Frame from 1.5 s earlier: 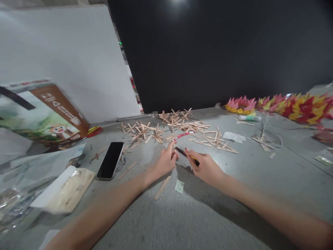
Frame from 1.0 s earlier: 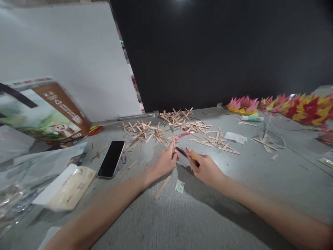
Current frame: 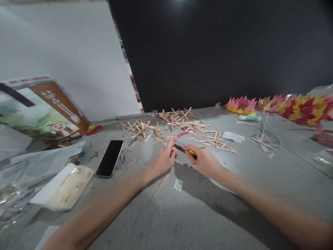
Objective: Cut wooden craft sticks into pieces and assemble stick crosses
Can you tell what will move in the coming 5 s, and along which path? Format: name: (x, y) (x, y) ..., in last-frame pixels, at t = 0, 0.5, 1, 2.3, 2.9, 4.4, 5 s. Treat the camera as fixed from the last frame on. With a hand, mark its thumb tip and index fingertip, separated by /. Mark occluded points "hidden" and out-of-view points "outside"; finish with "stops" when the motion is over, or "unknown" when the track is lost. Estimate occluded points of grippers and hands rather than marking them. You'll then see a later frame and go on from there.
right hand: (192, 155)/(187, 153) (193, 153)/(188, 153) (195, 153)/(190, 154) (194, 155)/(189, 154) (194, 155)/(188, 154) (198, 153)/(193, 157) (193, 152)/(187, 150)

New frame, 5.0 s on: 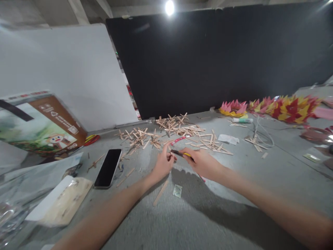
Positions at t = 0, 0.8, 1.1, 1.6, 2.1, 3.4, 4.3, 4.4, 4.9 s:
yellow and black utility knife: (183, 155) (181, 157) (183, 159) (192, 148) (192, 147) (197, 161) (196, 167) stops
small wooden stick cross: (169, 151) (169, 151) (159, 147) (167, 147) (171, 147) (180, 164) (180, 167) stops
left hand: (180, 157)/(178, 144) (178, 154)/(177, 144) (171, 151)/(165, 141) (178, 151)/(173, 151) (179, 152)/(176, 152) (186, 166)/(185, 168) stops
right hand: (191, 157)/(185, 156) (193, 166)/(185, 157) (198, 170)/(188, 159) (203, 151)/(199, 147) (202, 151)/(198, 146) (204, 162)/(196, 160) (205, 169)/(195, 169) stops

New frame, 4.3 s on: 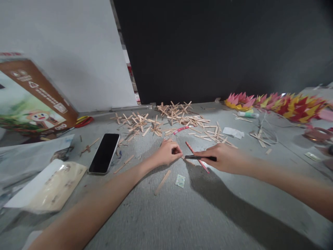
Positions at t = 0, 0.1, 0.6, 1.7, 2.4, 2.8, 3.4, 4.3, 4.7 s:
yellow and black utility knife: (200, 158) (200, 158) (200, 158) (191, 155) (191, 155) (193, 142) (187, 148) stops
small wooden stick cross: (182, 157) (181, 157) (182, 157) (181, 157) (180, 153) (174, 134) (172, 137) stops
left hand: (188, 156)/(187, 158) (188, 156)/(186, 158) (188, 156)/(186, 158) (187, 156)/(184, 157) (185, 148)/(185, 149) (171, 138)/(174, 131) (180, 144)/(179, 135) stops
right hand: (209, 160)/(199, 159) (209, 160)/(198, 159) (209, 159)/(199, 161) (205, 155)/(204, 160) (204, 156)/(206, 163) (199, 144)/(191, 137) (195, 153)/(188, 142) stops

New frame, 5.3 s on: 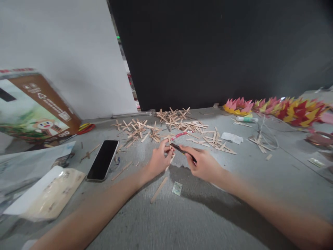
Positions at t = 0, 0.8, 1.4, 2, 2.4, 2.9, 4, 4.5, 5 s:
yellow and black utility knife: (184, 152) (184, 151) (183, 151) (180, 151) (181, 150) stops

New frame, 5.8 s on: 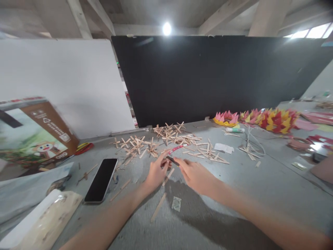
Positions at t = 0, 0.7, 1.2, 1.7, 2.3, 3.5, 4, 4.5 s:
yellow and black utility knife: (176, 163) (182, 171) (185, 176) (185, 176) (187, 201) (200, 143) (202, 144) (196, 184)
small wooden stick cross: (166, 158) (172, 163) (175, 165) (175, 165) (164, 154) hidden hidden hidden
short flat wooden craft stick: (169, 176) (169, 176) (169, 176) (169, 176) (169, 176) (173, 171) (178, 178) (179, 186)
left hand: (174, 162)/(176, 153) (181, 166)/(183, 158) (183, 170)/(186, 162) (183, 170)/(186, 163) (175, 160)/(173, 153) (185, 174)/(185, 158) (189, 188)/(189, 171) (189, 201)/(190, 180)
right hand: (191, 171)/(179, 160) (197, 188)/(183, 170) (198, 195)/(186, 177) (200, 197)/(186, 178) (199, 214)/(182, 189) (202, 146)/(200, 144) (204, 149)/(202, 150) (207, 178)/(202, 177)

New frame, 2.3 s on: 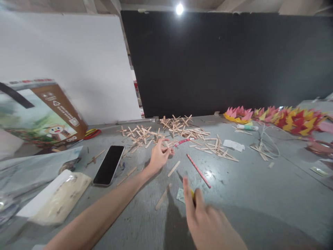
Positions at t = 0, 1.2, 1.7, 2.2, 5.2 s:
yellow and black utility knife: (192, 194) (211, 137) (213, 138) (203, 178) (198, 172)
short flat wooden craft stick: (174, 169) (180, 164) (184, 171) (185, 178) (184, 181)
left hand: (181, 153)/(179, 145) (191, 167)/(191, 151) (193, 181)/(195, 165) (194, 193)/(196, 173) (194, 193)/(194, 176)
right hand: (204, 207)/(188, 181) (214, 140)/(211, 138) (216, 143)/(212, 144) (214, 173)/(209, 172) (209, 176)/(198, 178)

